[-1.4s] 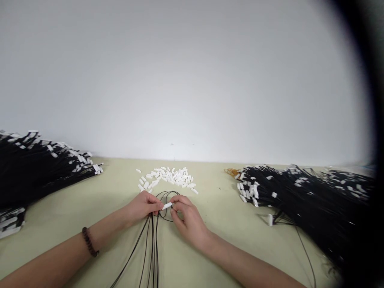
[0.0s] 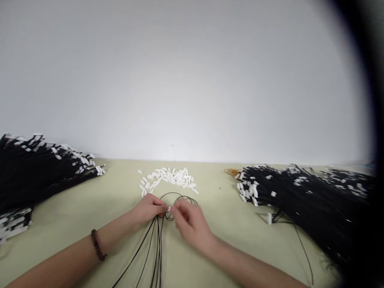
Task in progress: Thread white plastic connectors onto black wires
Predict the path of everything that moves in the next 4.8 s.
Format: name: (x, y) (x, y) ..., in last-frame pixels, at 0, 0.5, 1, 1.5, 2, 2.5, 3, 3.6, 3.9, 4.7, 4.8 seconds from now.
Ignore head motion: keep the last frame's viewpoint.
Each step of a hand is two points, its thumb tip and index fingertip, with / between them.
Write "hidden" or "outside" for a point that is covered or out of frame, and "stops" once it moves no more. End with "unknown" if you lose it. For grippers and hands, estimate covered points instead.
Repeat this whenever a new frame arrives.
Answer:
white plastic connector: (169, 209) (171, 202) (167, 198) stops
left hand: (170, 208)/(166, 217) (169, 202)/(167, 210) (166, 198)/(164, 205) stops
right hand: (177, 209)/(177, 215) (167, 218)/(169, 225) (222, 178)/(212, 179) (200, 185)/(198, 190) (180, 214)/(181, 225) (179, 213)/(179, 224) (178, 212)/(178, 223) (178, 209)/(179, 217) stops

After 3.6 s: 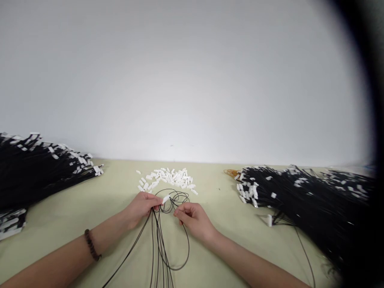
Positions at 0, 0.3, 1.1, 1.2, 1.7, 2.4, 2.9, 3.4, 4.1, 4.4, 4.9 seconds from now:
white plastic connector: (166, 198) (166, 198) (166, 199) (166, 199) (166, 199) (169, 210) (169, 210) (155, 180) (167, 216) (167, 205) (159, 196)
bunch of thin black wires: (157, 221) (158, 221) (157, 221) (157, 221) (157, 221) (155, 228) (155, 228) (144, 205) (154, 231) (153, 225) (148, 217)
left hand: (164, 199)/(164, 207) (165, 200)/(164, 207) (164, 199)/(164, 207) (164, 199)/(164, 207) (164, 199)/(163, 207) (167, 210)/(158, 220) (167, 209)/(162, 219) (153, 181)/(153, 186) (167, 214)/(163, 223) (164, 204)/(161, 211) (158, 197)/(155, 203)
right hand: (176, 210)/(177, 218) (176, 211)/(176, 218) (176, 211)/(177, 219) (177, 211)/(177, 219) (176, 211)/(177, 220) (179, 219)/(177, 224) (178, 218)/(175, 223) (173, 227)/(170, 229) (173, 232)/(166, 223) (166, 253)/(161, 254) (192, 212)/(180, 197)

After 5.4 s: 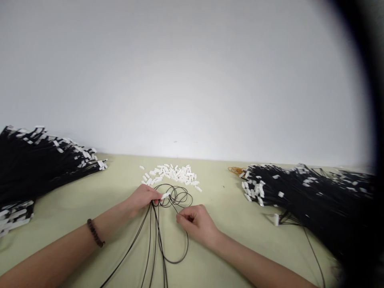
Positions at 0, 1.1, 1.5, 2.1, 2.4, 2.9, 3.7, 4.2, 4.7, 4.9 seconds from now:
white plastic connector: (166, 195) (166, 196) (166, 195) (166, 194) (166, 194) (166, 195) (173, 208) (175, 205) stops
bunch of thin black wires: (155, 215) (155, 216) (156, 215) (157, 215) (157, 215) (157, 215) (158, 225) (161, 222) stops
left hand: (165, 195)/(163, 201) (165, 194)/(163, 201) (165, 194)/(163, 200) (165, 193)/(163, 200) (165, 193)/(163, 200) (165, 194)/(163, 200) (171, 208)/(166, 217) (173, 205)/(169, 214) (173, 204)/(171, 211) (173, 204)/(171, 211)
right hand: (183, 217)/(193, 225) (185, 214)/(184, 226) (185, 213)/(185, 225) (185, 214)/(185, 227) (185, 214)/(184, 225) (184, 213)/(183, 225) (183, 215)/(179, 219) stops

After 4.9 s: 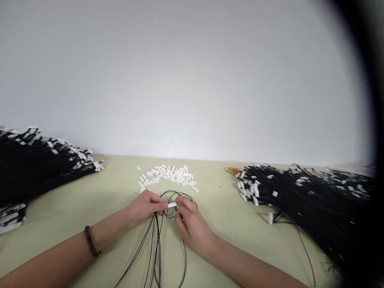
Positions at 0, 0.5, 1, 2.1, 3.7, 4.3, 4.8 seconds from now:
white plastic connector: (172, 206) (173, 208) (174, 207) (159, 179) (165, 191) stops
bunch of thin black wires: (157, 223) (159, 226) (159, 225) (153, 206) (157, 213) stops
left hand: (169, 205)/(167, 212) (171, 208)/(168, 218) (170, 207)/(170, 214) (157, 181)/(159, 185) (163, 193)/(163, 197) (163, 193)/(163, 200) (163, 192)/(162, 202)
right hand: (180, 214)/(177, 219) (180, 215)/(179, 220) (180, 215)/(180, 221) (175, 221)/(175, 222) (166, 255)/(164, 263) (159, 210)/(161, 217) (160, 214)/(158, 215)

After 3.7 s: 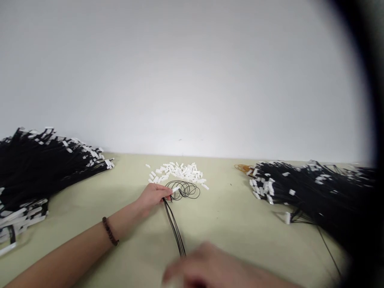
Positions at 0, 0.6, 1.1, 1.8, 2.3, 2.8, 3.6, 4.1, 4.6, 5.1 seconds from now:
right hand: (182, 252)/(180, 260) (171, 207)/(173, 215) (173, 211)/(170, 212) (197, 201)/(191, 210) (246, 153)/(239, 154) (194, 187)/(194, 193) (181, 201)/(184, 209) (181, 201)/(184, 210) (179, 201)/(181, 211) (179, 198)/(178, 206)

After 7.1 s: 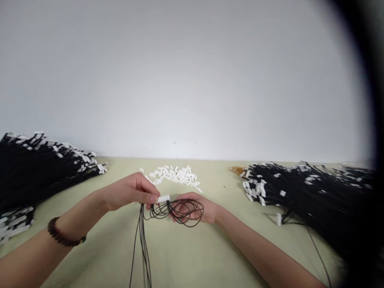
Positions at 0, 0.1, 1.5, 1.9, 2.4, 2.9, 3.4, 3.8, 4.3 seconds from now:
white plastic connector: (164, 198) (172, 215) (169, 198) (169, 196) (168, 195) (168, 196) (169, 198) stops
bunch of thin black wires: (156, 216) (162, 225) (158, 220) (158, 219) (160, 218) (159, 219) stops
left hand: (160, 200)/(158, 208) (166, 215)/(164, 222) (167, 200)/(166, 206) (166, 199)/(166, 204) (165, 195)/(165, 202) (166, 197)/(164, 204) (167, 198)/(165, 206) (167, 198)/(165, 206) (168, 202)/(170, 207)
right hand: (183, 205)/(175, 208) (187, 191)/(176, 196) (205, 172)/(197, 173) (237, 145)/(233, 143) (174, 206)/(177, 213) (172, 207)/(177, 216) (172, 209)/(176, 217) (173, 207)/(177, 216) (173, 209)/(174, 216)

